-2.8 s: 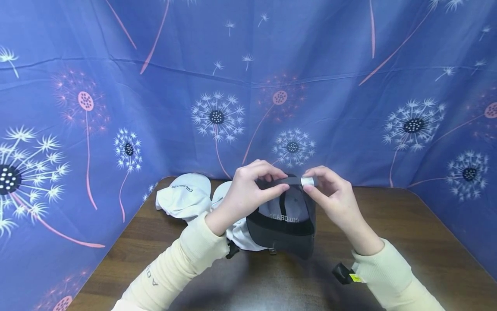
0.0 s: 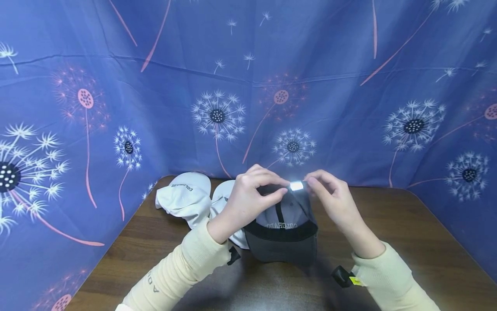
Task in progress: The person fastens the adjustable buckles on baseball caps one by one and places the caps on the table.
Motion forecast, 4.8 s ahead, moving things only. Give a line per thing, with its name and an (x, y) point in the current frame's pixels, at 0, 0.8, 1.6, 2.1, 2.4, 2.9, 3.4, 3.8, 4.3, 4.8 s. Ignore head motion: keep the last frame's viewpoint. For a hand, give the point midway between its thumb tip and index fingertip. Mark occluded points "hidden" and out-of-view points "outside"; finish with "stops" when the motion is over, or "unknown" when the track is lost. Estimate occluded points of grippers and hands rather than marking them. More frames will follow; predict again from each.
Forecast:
left hand: (293, 188) (298, 193) (293, 192) (291, 192) (292, 193) (292, 192) (295, 191) (297, 194) stops
right hand: (311, 182) (308, 185) (316, 186) (323, 188) (324, 189) (316, 190) (300, 195) (299, 195) (298, 200) (301, 201)

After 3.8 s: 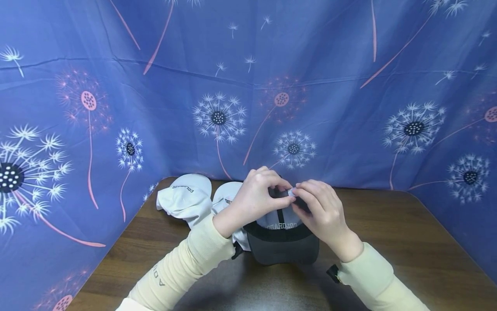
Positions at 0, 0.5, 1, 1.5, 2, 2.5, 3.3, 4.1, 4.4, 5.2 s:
dark gray baseball cap: (281, 225) (282, 226) (282, 225) (283, 224) (284, 225) (284, 225) (288, 218) (284, 193) (283, 190) (304, 200)
left hand: (297, 196) (298, 199) (296, 199) (271, 185) (257, 191) (263, 206) (269, 209) (262, 179) (263, 173) (282, 174)
right hand: (299, 197) (298, 202) (301, 203) (306, 207) (311, 211) (313, 213) (319, 222) (309, 229) (305, 231) (328, 182)

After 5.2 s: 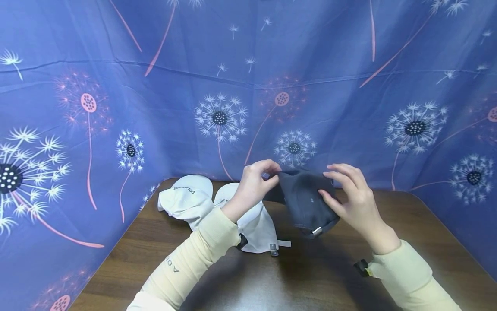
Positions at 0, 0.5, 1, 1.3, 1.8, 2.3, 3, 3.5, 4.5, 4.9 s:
dark gray baseball cap: (306, 200) (317, 203) (329, 210) (333, 214) (337, 219) (338, 219) (345, 217) (350, 216) stops
left hand: (283, 174) (300, 181) (313, 189) (319, 194) (325, 203) (330, 209) (340, 218) (347, 223) (342, 216) (327, 209)
right hand: (330, 183) (339, 186) (351, 194) (356, 198) (360, 209) (363, 216) (373, 217) (380, 218) (369, 213) (343, 206)

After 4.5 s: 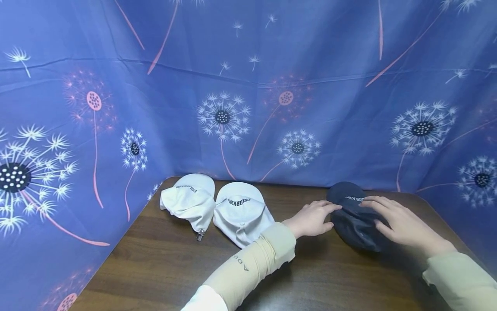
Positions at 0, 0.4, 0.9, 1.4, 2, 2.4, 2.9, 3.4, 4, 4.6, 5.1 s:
dark gray baseball cap: (355, 217) (354, 219) (366, 214) stops
white baseball cap: (242, 215) (242, 215) (242, 215) (242, 215) (242, 215) (242, 215) (255, 214) (257, 211) (259, 204) (262, 201) (270, 203)
left hand: (346, 218) (331, 211) (302, 201) (269, 210) (246, 224) (236, 224) (236, 222) (239, 209) (243, 192) (251, 182) (257, 182)
right hand: (374, 215) (347, 208) (318, 205) (291, 214) (271, 221) (266, 222) (272, 221) (279, 221) (285, 219) (288, 214) (306, 205)

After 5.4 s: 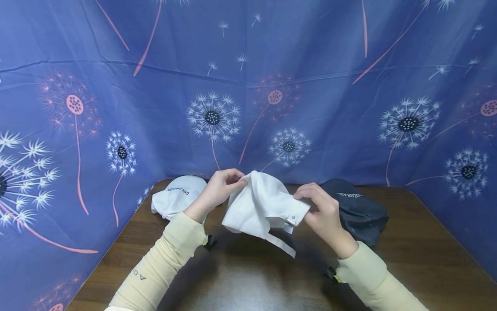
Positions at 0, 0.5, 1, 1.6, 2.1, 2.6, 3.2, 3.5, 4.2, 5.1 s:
white baseball cap: (260, 206) (269, 212) (270, 212) (277, 212) (274, 213) (269, 219) stops
left hand: (251, 183) (256, 190) (254, 183) (281, 201) (275, 194) (276, 189) (277, 184) stops
right hand: (302, 200) (311, 194) (309, 190) (306, 188) (300, 194) (301, 195) (293, 202) (283, 198) (286, 196) (298, 193)

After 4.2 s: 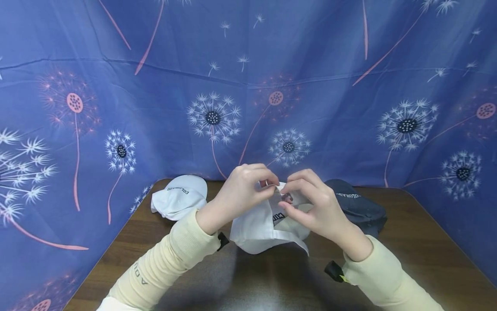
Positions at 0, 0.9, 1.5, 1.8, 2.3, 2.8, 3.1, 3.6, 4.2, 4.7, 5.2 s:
white baseball cap: (269, 220) (270, 221) (281, 224) (281, 224) (279, 224) (280, 225) (281, 226) stops
left hand: (280, 186) (279, 187) (288, 195) (287, 194) (285, 193) (286, 195) (286, 197) (270, 211) (263, 242) (273, 256) (284, 262)
right hand: (286, 198) (298, 196) (297, 200) (298, 196) (293, 198) (294, 197) (294, 198) (296, 197) (298, 194) stops

